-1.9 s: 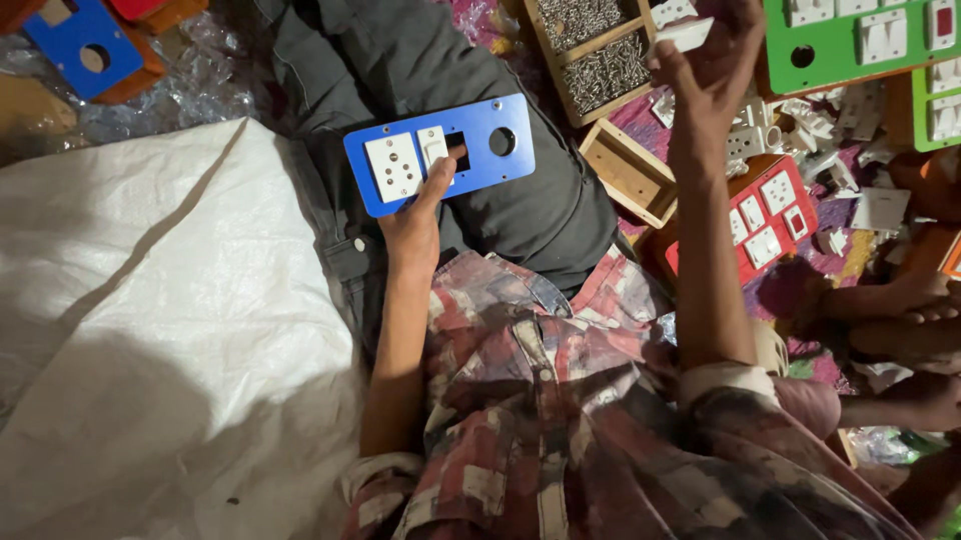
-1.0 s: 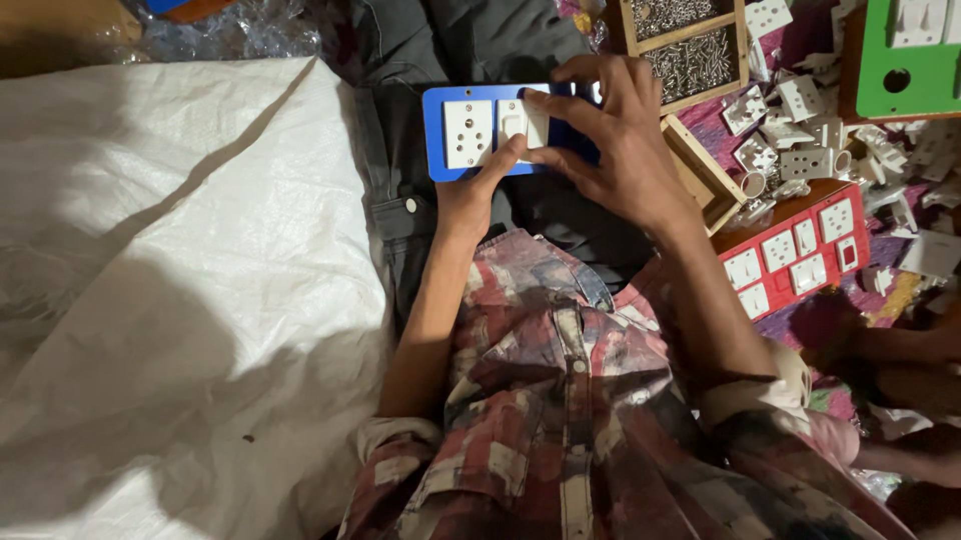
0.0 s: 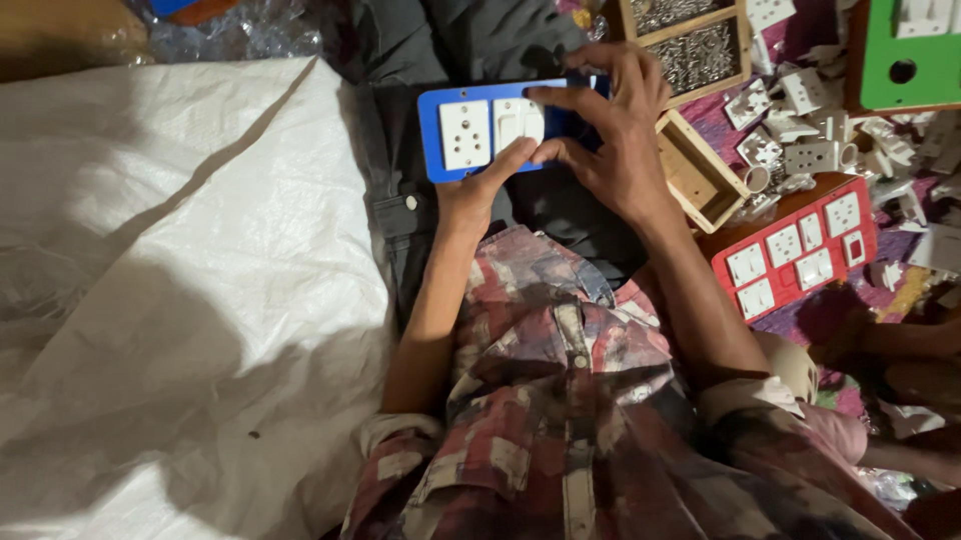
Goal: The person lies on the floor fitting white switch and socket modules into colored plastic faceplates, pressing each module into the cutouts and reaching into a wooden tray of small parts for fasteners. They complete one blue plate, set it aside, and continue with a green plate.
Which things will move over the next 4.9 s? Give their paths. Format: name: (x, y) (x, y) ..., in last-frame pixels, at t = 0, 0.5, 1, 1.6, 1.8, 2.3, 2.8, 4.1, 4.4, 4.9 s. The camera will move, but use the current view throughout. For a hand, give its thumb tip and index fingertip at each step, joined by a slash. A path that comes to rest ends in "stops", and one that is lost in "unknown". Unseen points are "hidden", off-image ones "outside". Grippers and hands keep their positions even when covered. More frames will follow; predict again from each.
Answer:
white switch module: (532, 125) (534, 120) (530, 118) (533, 123) (533, 123) (533, 123) (532, 129) (537, 144) stops
left hand: (524, 146)/(505, 116) (526, 140)/(506, 109) (524, 141)/(503, 110) (526, 146)/(509, 114) (527, 145)/(506, 113) (525, 146)/(511, 117) (524, 150)/(503, 120) (529, 164)/(513, 135) stops

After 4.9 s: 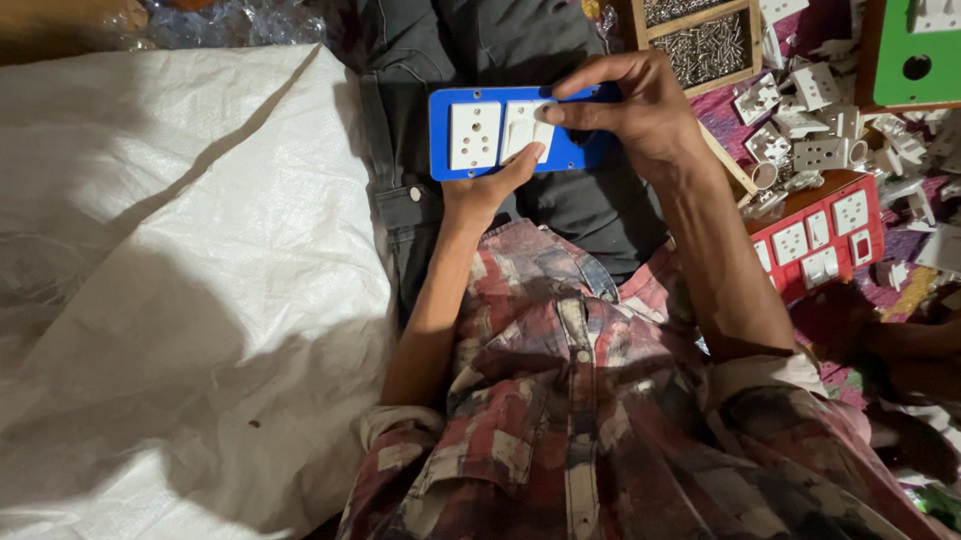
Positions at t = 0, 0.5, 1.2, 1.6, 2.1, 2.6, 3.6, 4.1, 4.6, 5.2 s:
blue plastic faceplate: (521, 132) (502, 127) (497, 123) (499, 131) (512, 135) (514, 133) (602, 142) (481, 72) (466, 69) (440, 72)
white switch module: (542, 131) (531, 124) (527, 127) (525, 131) (533, 136) (536, 134) (603, 146) (484, 75) (468, 76) (443, 72)
left hand: (535, 151)/(519, 121) (525, 146)/(502, 108) (524, 145)/(487, 91) (521, 151)/(493, 105) (527, 155)/(508, 122) (529, 155)/(510, 122) (572, 178)/(593, 113) (453, 106)/(493, 62) (434, 105)/(483, 65) (407, 108)/(456, 59)
right hand: (554, 122)/(562, 98) (549, 108)/(553, 91) (546, 107)/(551, 90) (539, 122)/(547, 100) (537, 129)/(549, 105) (540, 119)/(555, 98) (641, 74)/(626, 57) outside unknown

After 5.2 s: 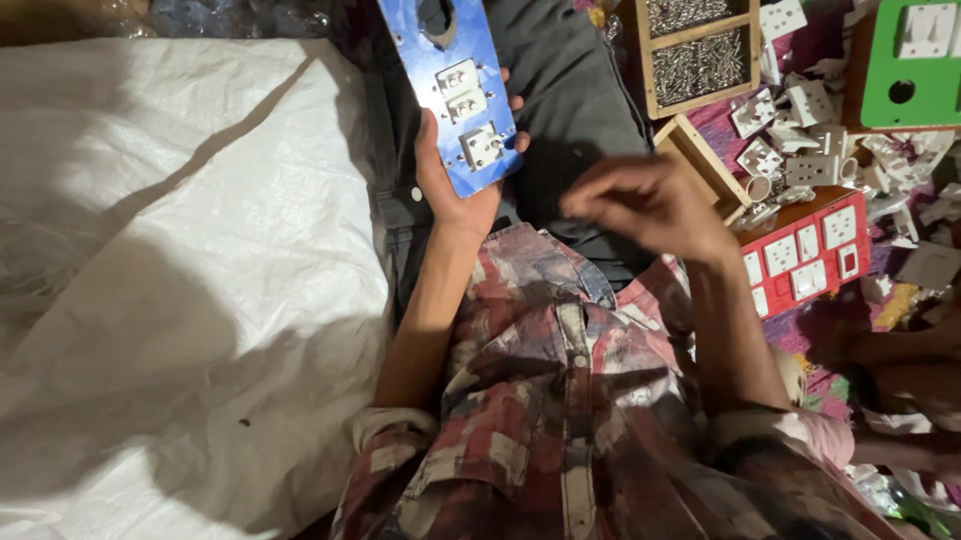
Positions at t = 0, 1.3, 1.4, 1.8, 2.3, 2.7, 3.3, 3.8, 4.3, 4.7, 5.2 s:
blue plastic faceplate: (455, 78) (476, 82) (476, 81) (478, 82) (478, 87) (466, 86) stops
white switch module: (458, 78) (479, 82) (479, 83) (481, 85) (480, 89) (467, 88) (468, 92) (468, 87) (466, 88) (465, 87) (476, 89)
left hand: (422, 112)/(470, 67) (443, 114)/(489, 92) (442, 116)/(486, 95) (441, 116)/(488, 96) (433, 113)/(488, 91) (419, 114)/(475, 90) (421, 118)/(475, 92) (421, 114)/(475, 88) (420, 115)/(474, 89) (418, 114)/(473, 87) (408, 143)/(466, 84)
right hand: (588, 205)/(579, 201) (516, 88)/(517, 67) (516, 88)/(515, 66) (510, 88)/(507, 72) (496, 91)/(518, 74) (502, 101)/(513, 82) (507, 111)/(505, 87) (503, 97)/(509, 83) (508, 104)/(504, 70) (504, 104)/(500, 77) (535, 103)/(531, 77)

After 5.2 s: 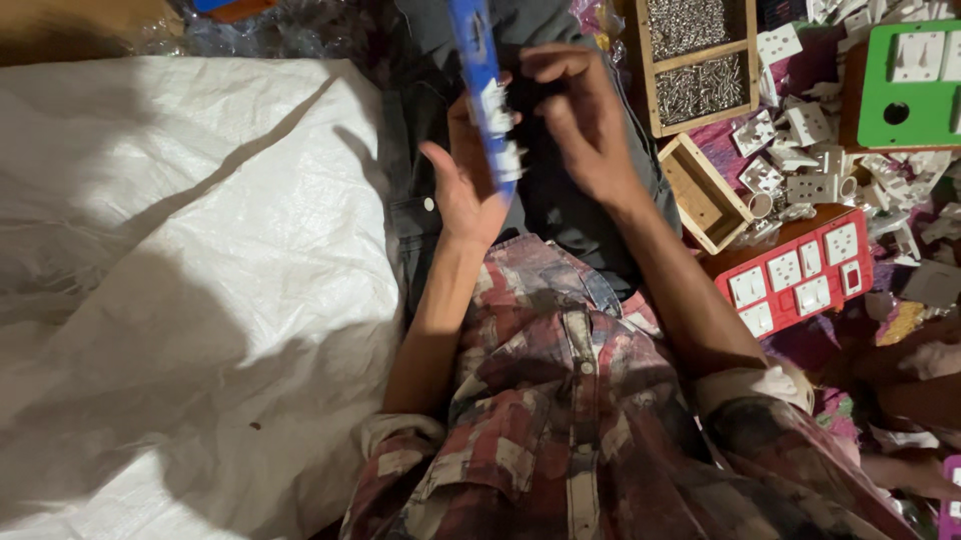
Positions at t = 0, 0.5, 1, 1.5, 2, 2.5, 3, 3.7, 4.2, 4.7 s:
blue plastic faceplate: (486, 93) (520, 111) (512, 119) (518, 116) (520, 105) (515, 119) (511, 121) (510, 124) stops
white switch module: (491, 96) (523, 117) (514, 124) (521, 122) (522, 111) (518, 126) (512, 126) (511, 131) (508, 132) (511, 138)
left hand: (426, 146)/(481, 92) (512, 137)/(501, 103) (520, 120)/(516, 108) (532, 121)/(521, 103) (532, 108)/(513, 79) (526, 122)/(507, 95) (522, 124)/(502, 96) (521, 129)/(505, 110) stops
right hand: (548, 107)/(544, 83) (536, 141)/(533, 99) (692, 48)/(699, 43) (712, 67)/(707, 74) (728, 48)/(714, 48) (705, 50)/(708, 66) (578, 114)/(582, 112) (554, 126)/(543, 128) (534, 130)/(544, 124) (532, 135)/(560, 116)

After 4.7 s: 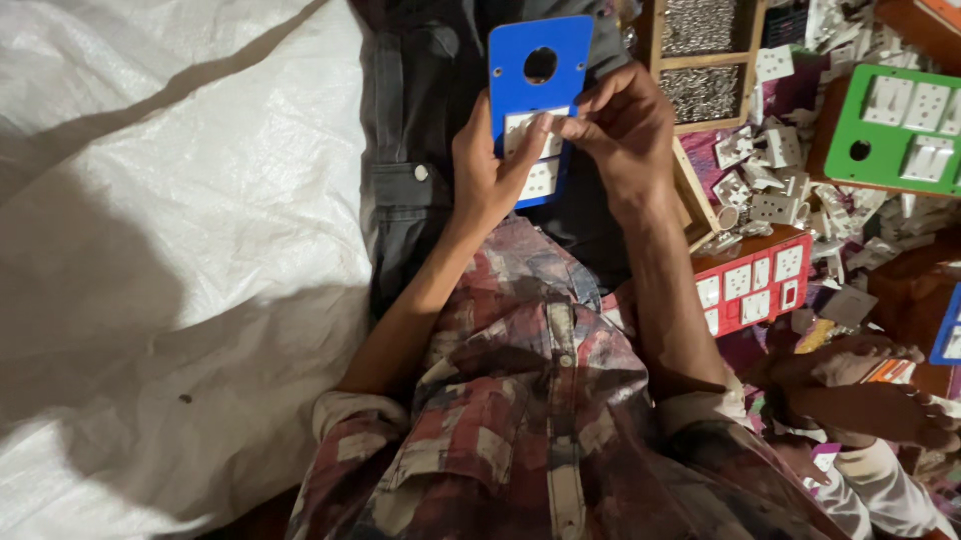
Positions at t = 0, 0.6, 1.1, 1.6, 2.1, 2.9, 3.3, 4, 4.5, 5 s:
blue plastic faceplate: (536, 114) (530, 111) (530, 110) (530, 78) (620, 144) (530, 56) (505, 46) stops
white switch module: (536, 121) (533, 118) (533, 115) (531, 76) (604, 143) (530, 75) (507, 66) stops
left hand: (544, 118)/(528, 88) (543, 112)/(528, 81) (540, 108)/(528, 79) (546, 111)/(463, 48) (608, 199)/(620, 102) (467, 76)/(538, 50) (445, 66)/(525, 41) (449, 74)/(509, 55) stops
right hand: (558, 122)/(592, 106) (559, 120)/(591, 107) (564, 116)/(596, 112) (567, 144)/(577, 113) (712, 101)/(698, 111) (698, 13)/(697, 8) outside (545, 73)/(547, 52) (536, 73)/(544, 51) (537, 74)/(547, 56)

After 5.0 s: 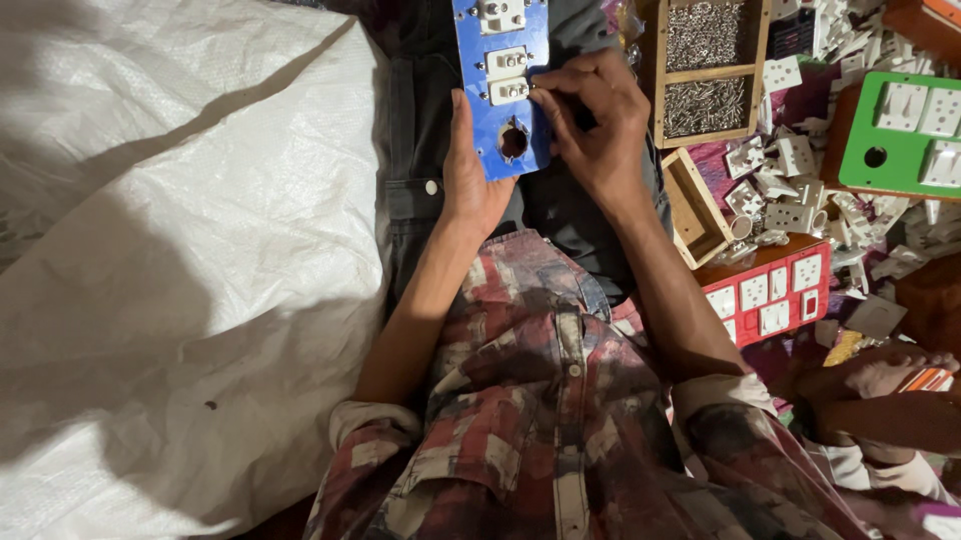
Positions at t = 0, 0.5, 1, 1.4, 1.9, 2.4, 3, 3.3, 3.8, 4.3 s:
right hand: (536, 92)/(544, 75) (532, 95)/(546, 77) (539, 92)/(543, 71) (530, 97)/(545, 76) (531, 99)/(531, 75) (526, 100)/(545, 78) (526, 120)/(539, 85) (530, 124)/(545, 90) (529, 123)/(548, 101) (528, 125)/(539, 86)

